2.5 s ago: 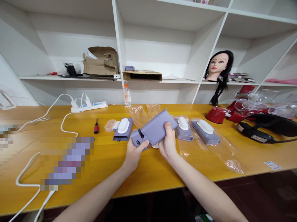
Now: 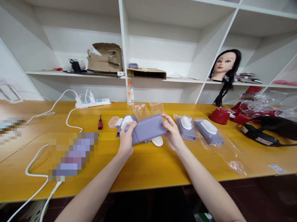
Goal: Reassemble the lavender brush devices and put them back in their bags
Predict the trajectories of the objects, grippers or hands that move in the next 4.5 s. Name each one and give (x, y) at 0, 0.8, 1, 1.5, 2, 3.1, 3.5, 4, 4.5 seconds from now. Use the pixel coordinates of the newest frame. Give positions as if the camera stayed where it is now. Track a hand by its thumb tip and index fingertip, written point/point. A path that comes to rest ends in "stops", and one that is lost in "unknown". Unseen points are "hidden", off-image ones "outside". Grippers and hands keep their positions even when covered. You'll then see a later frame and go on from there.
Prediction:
lavender brush device body: (150, 128) (151, 135) (152, 135) (151, 135) (155, 130) (159, 131) (159, 132) (161, 131) (163, 134)
lavender end cap: (134, 134) (135, 140) (136, 141) (135, 140) (139, 134) (154, 149) (154, 151) (156, 149) (159, 152)
left hand: (135, 121)/(135, 124) (128, 126)/(138, 128) (128, 126)/(138, 129) (132, 126)/(138, 130) (131, 123)/(140, 123) (159, 151)/(156, 135) (158, 151)/(156, 136) (158, 150)/(156, 136) (162, 156)/(159, 136)
right hand: (162, 122)/(161, 117) (157, 125)/(157, 126) (157, 126)/(157, 126) (156, 126)/(157, 127) (163, 125)/(163, 122) (165, 121)/(165, 113) (165, 122)/(164, 114) (167, 122)/(167, 112) (169, 122)/(169, 112)

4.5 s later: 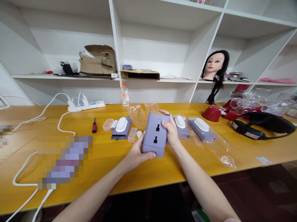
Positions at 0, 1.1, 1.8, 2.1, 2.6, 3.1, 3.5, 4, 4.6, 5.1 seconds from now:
lavender brush device body: (156, 133) (150, 133) (125, 126) (127, 126) (126, 126) (129, 128) (139, 134) (136, 134) (139, 139) (141, 141)
lavender end cap: (153, 151) (149, 151) (131, 141) (132, 142) (129, 143) (136, 142) (143, 150) (139, 152) (140, 158) (144, 161)
white oval brush head: hidden hidden hidden hidden (149, 135) (154, 130) (145, 130) (145, 131) (146, 134) (147, 134)
left hand: (156, 155)/(153, 135) (153, 148)/(149, 132) (121, 122)/(125, 121) (123, 123)/(126, 121) (118, 123)/(129, 122) (123, 125)/(126, 121) (132, 128)/(137, 123) (132, 129)/(134, 122) (135, 133)/(139, 130) (138, 135)/(142, 132)
right hand: (162, 121)/(161, 112) (154, 122)/(154, 114) (142, 145)/(142, 131) (137, 145)/(142, 135) (144, 145)/(148, 129) (156, 134)/(156, 125) (144, 135)/(147, 118) (143, 134)/(149, 116) (146, 133)/(147, 119) (147, 130)/(148, 119)

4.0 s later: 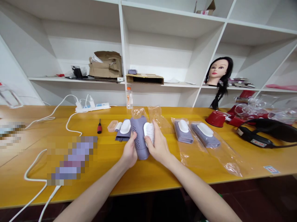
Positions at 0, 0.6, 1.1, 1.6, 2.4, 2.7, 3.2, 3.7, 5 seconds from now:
lavender brush device body: (141, 136) (143, 141) (145, 143) (118, 126) (147, 149) (146, 153) (144, 153) (144, 153) (143, 147)
lavender end cap: (143, 154) (144, 161) (147, 163) (127, 137) (134, 164) (133, 167) (130, 166) (130, 166) (134, 164)
white oval brush head: (149, 134) (150, 137) (151, 137) (121, 119) (150, 153) (147, 157) (146, 157) (144, 159) (144, 148)
small white roller attachment: (145, 138) (145, 138) (145, 138) (145, 138) (169, 119) (165, 130) (159, 136) (159, 138) (155, 130)
left hand: (136, 131)/(139, 125) (139, 136)/(143, 133) (142, 137)/(146, 135) (109, 122)/(120, 115) (143, 148)/(150, 141) (142, 149)/(151, 146) (140, 148)/(149, 145) (137, 145)/(145, 140) (139, 141)/(148, 137)
right hand: (147, 137)/(153, 120) (151, 136)/(151, 122) (151, 133)/(152, 122) (146, 133)/(148, 128) (171, 122)/(168, 109) (163, 132)/(159, 120) (159, 141)/(152, 127) (158, 144)/(151, 131) (155, 126)/(151, 132)

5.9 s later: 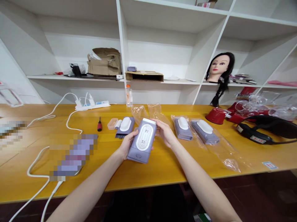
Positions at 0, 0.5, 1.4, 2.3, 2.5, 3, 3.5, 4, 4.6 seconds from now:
lavender brush device body: (142, 141) (143, 141) (119, 124) (136, 131) (136, 132) (140, 138) (145, 149) (144, 150) (145, 143)
lavender end cap: (138, 157) (140, 157) (123, 137) (134, 150) (135, 152) (134, 156) (134, 165) (134, 166) (139, 158)
white oval brush head: (145, 137) (145, 137) (114, 119) (136, 130) (137, 131) (141, 137) (147, 150) (147, 148) (147, 140)
small white roller attachment: (149, 121) (149, 123) hidden (137, 111) (138, 111) (147, 117) (156, 129) (155, 129) (154, 125)
clear plastic cap: (137, 132) (137, 132) (137, 132) (150, 125) (153, 124) (161, 120) (155, 128) (155, 128) (154, 124)
left hand: (139, 131)/(149, 132) (140, 131)/(149, 132) (109, 120)/(122, 113) (127, 123)/(135, 119) (128, 125)/(135, 121) (135, 129)/(144, 128) (144, 137)/(150, 138) (143, 136)/(150, 140) (142, 134)/(151, 137)
right hand: (156, 121)/(150, 120) (153, 126)/(151, 122) (163, 132)/(158, 123) (141, 146)/(140, 137) (144, 147)/(144, 141) (161, 123)/(158, 113) (156, 130)/(149, 120) (156, 131)/(148, 121) (169, 124)/(166, 122)

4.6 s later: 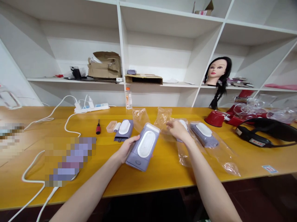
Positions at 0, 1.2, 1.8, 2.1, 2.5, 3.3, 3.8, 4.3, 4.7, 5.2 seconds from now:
lavender brush device body: (144, 146) (149, 145) (145, 140) (146, 141) (143, 137) (148, 139) (151, 129) (155, 128) (154, 125) (162, 124)
lavender end cap: (137, 162) (142, 157) (139, 154) (141, 155) (139, 151) (145, 153) (151, 141) (150, 141) (149, 137) (162, 130)
white oval brush head: (146, 144) (152, 141) (147, 136) (149, 138) (144, 132) (148, 133) (151, 123) (158, 123) (155, 120) (162, 118)
small white roller attachment: (153, 128) (159, 130) (153, 123) (153, 123) (149, 117) hidden hidden hidden hidden hidden
clear plastic cap: (153, 127) (160, 129) (153, 122) (153, 122) (149, 116) hidden hidden hidden hidden hidden
clear plastic bag: (163, 117) (161, 116) (158, 108) (159, 115) (154, 104) (156, 118) (150, 131) (152, 143) (151, 134) (161, 134)
left hand: (140, 137)/(150, 140) (145, 138)/(151, 140) (141, 137)/(145, 134) (144, 139)/(146, 135) (139, 135)/(141, 133) (142, 134)/(145, 132) (151, 146)/(138, 120) (148, 140)/(145, 127) (147, 139)/(142, 131) (152, 150)/(154, 139)
right hand: (168, 127)/(165, 125) (167, 126)/(165, 128) (162, 128)/(160, 131) (160, 127)/(159, 130) (157, 133)/(155, 133) (154, 127)/(151, 127) (153, 129)/(149, 130) (164, 120)/(155, 121) (156, 125)/(154, 124) (163, 122)/(165, 120)

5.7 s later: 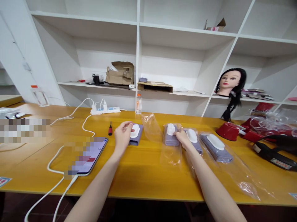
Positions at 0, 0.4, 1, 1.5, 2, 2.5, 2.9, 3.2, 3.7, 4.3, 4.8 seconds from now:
lavender device with white brush: (135, 134) (135, 134) (135, 134) (135, 134) (135, 134) (135, 134) (135, 134) (135, 134) (138, 132) (138, 129) (143, 126)
small white roller attachment: (128, 131) (128, 131) (129, 130) (129, 131) (130, 132) (129, 132) (129, 136) (132, 140) stops
clear plastic cap: (123, 129) (123, 129) (123, 128) hidden hidden hidden hidden hidden (124, 149) stops
left hand: (132, 123)/(132, 123) (126, 126)/(126, 124) (127, 134)/(130, 131) (131, 136)/(131, 131) (130, 134)/(129, 131) (128, 135)/(127, 133) (128, 135)/(126, 136) (129, 140)/(130, 141) (130, 137)/(129, 138) (132, 135)/(130, 135) (144, 138)/(138, 117)
right hand: (175, 132)/(174, 126) (170, 129)/(168, 123) (152, 145)/(146, 144) (151, 146)/(146, 144) (148, 150)/(146, 150) (148, 149)/(145, 149) (148, 149)/(145, 149) (147, 148)/(144, 148) (146, 143)/(144, 142) (146, 131)/(142, 128) (158, 119)/(153, 117)

